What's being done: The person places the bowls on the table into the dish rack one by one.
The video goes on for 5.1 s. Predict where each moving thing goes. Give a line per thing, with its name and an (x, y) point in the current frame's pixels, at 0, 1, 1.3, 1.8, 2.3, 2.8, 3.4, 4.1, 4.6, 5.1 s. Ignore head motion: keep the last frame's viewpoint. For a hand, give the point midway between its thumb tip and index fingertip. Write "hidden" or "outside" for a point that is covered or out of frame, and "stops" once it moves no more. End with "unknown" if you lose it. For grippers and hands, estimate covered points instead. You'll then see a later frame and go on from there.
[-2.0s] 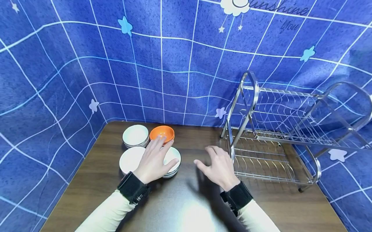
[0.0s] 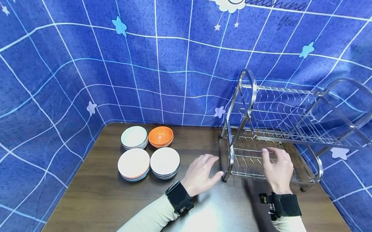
two-tier metal dish rack: (285, 131) (285, 131) (285, 131) (285, 131) (286, 130) (286, 131) (285, 130) (281, 129) (275, 128) (272, 126)
left hand: (216, 165) (227, 167) (228, 167) (228, 167) (226, 166) (227, 166) (226, 167) (221, 166) (216, 165) (211, 164)
right hand: (263, 149) (311, 154) (325, 158) (327, 163) (313, 163) (312, 164) (311, 163) (307, 162) (300, 161) (295, 159)

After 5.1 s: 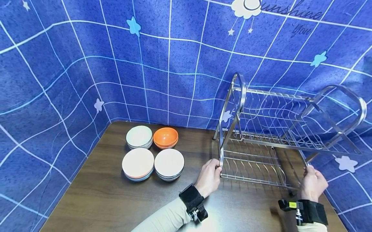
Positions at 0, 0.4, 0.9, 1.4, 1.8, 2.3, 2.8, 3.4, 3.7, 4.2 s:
two-tier metal dish rack: (279, 133) (275, 132) (271, 130) (267, 129) stops
left hand: (217, 168) (213, 167) (208, 166) (204, 164) (202, 164) (202, 164) (202, 163) (201, 162) (197, 162) (191, 162)
right hand: (302, 167) (297, 166) (292, 164) (288, 163) (286, 164) (286, 164) (286, 163) (288, 158) (282, 159) (261, 155)

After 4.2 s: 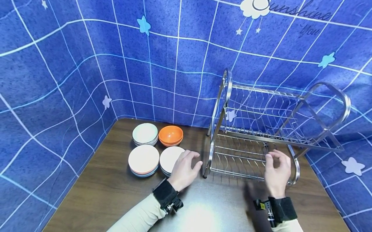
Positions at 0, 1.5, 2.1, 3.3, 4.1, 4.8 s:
white bowl with dark rim and patterned outside: (173, 160) (173, 160) (175, 162) (175, 161) (181, 159) (194, 160)
left hand: (196, 159) (161, 152) (162, 152) (165, 147) (168, 147) (178, 150)
right hand: (266, 155) (209, 154) stops

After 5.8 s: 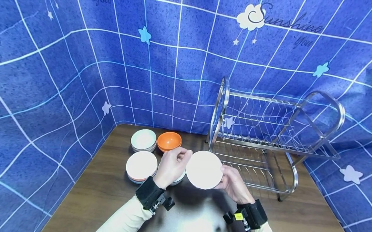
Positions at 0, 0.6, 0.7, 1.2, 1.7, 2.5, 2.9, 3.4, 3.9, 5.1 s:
white bowl with dark rim and patterned outside: (204, 170) (224, 166) (226, 165) (232, 157) (232, 148) (233, 142) (227, 141) (225, 141) (223, 143) (224, 144)
left hand: (187, 153) (196, 162) (199, 164) (205, 168) stops
right hand: (213, 169) (232, 164) (235, 163) (240, 159) (240, 151) (233, 144) (227, 145) (223, 144) (221, 148) (221, 150)

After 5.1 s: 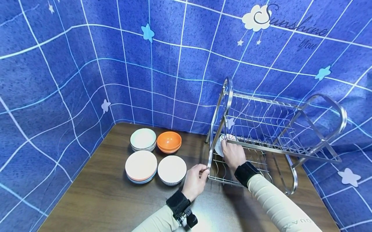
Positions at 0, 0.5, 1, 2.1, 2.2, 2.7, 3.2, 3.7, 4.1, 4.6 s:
left hand: (205, 171) (205, 171) (205, 171) (205, 171) (204, 171) (203, 172) (186, 176) (164, 176) (160, 179) (159, 175)
right hand: (221, 151) (220, 149) (217, 145) (210, 157) (209, 158) (206, 160) stops

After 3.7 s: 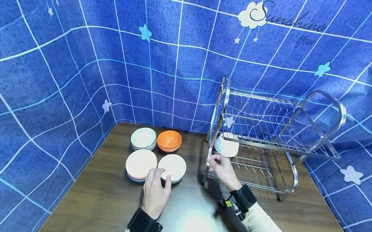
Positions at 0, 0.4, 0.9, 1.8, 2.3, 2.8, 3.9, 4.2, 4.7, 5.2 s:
white bowl with thin dark rim: (172, 169) (172, 169) (172, 168) (176, 167) (176, 167) (179, 165) (190, 159) (194, 158) (199, 159) (212, 160)
left hand: (163, 175) (159, 177) (159, 173) (161, 169) (161, 168) (163, 166) (173, 158) (176, 158) (181, 158) (189, 157)
right hand: (204, 161) (204, 160) (204, 160) (204, 160) (204, 160) (204, 160) (208, 155) (207, 156) (210, 157) (220, 156)

